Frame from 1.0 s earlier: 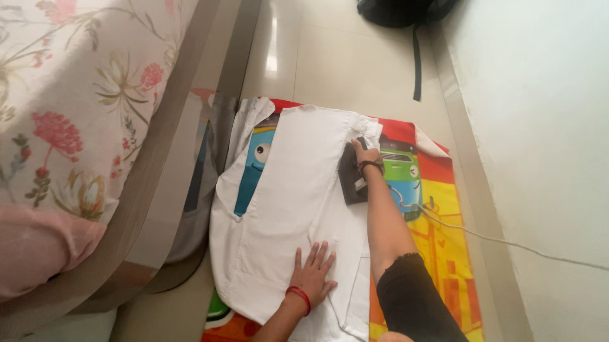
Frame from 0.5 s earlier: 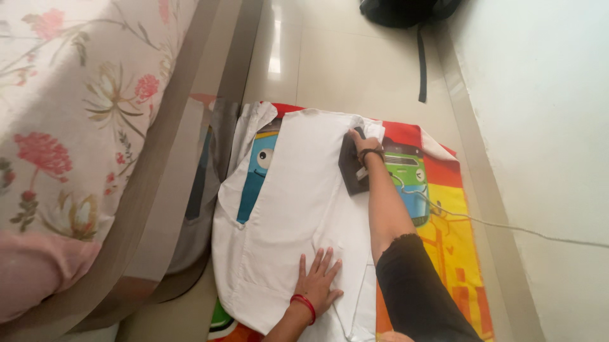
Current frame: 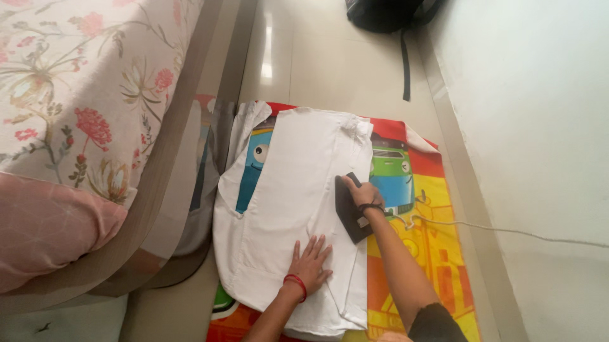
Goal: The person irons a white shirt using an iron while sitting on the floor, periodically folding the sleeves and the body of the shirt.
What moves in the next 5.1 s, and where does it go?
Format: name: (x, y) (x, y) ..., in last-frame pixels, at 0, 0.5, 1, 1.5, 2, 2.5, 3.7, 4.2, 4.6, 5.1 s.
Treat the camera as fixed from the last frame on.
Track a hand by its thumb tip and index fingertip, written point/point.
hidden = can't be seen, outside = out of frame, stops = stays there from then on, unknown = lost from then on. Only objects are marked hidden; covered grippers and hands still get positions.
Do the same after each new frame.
black clothes iron: (352, 209) (361, 168) (360, 168) (360, 182) (361, 168) (347, 231) (426, 233) (429, 239) stops
left hand: (330, 272)/(329, 246) (332, 273)/(331, 245) (332, 272)/(331, 244) (331, 272)/(331, 244) (330, 264)/(331, 243) (314, 242)/(315, 235) (317, 242)/(314, 237) (316, 242)/(313, 235) (317, 244)/(315, 240) (316, 244)/(316, 241)
right hand: (342, 178)/(358, 190) (367, 131)/(369, 153) (365, 131)/(374, 148) (367, 146)/(371, 164) (366, 132)/(371, 147) (345, 195)/(352, 215) (415, 245)/(422, 240) (351, 191)/(356, 193) (339, 130)/(346, 131) (347, 129)/(348, 130)

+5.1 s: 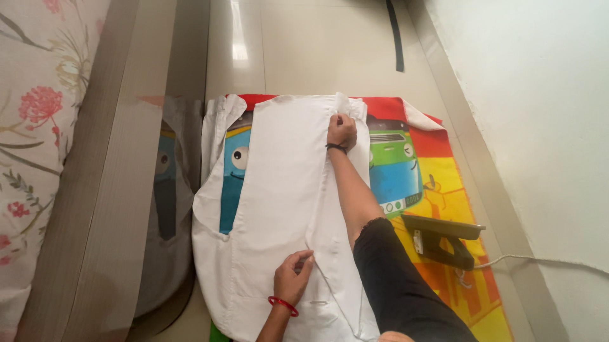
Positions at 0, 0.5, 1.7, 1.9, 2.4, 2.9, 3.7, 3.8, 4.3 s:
white shirt: (287, 219) (290, 217) (292, 219) (292, 219) (292, 219) (301, 215) (317, 215) (321, 213) (320, 219)
left hand: (311, 258)/(311, 252) (315, 260)/(315, 254) (326, 284)/(320, 266) (323, 273)/(315, 255) (309, 262)/(301, 249) (224, 267)/(211, 264) (265, 271)/(253, 265) (282, 277)/(260, 259) (297, 290)/(297, 278)
right hand: (333, 116)/(334, 118) (328, 118)/(331, 120) (314, 148)/(326, 130) (317, 155)/(327, 139) (304, 189)/(313, 170) (211, 159)/(212, 154) (363, 165)/(362, 166) (356, 172)/(368, 170) (378, 211)/(385, 201)

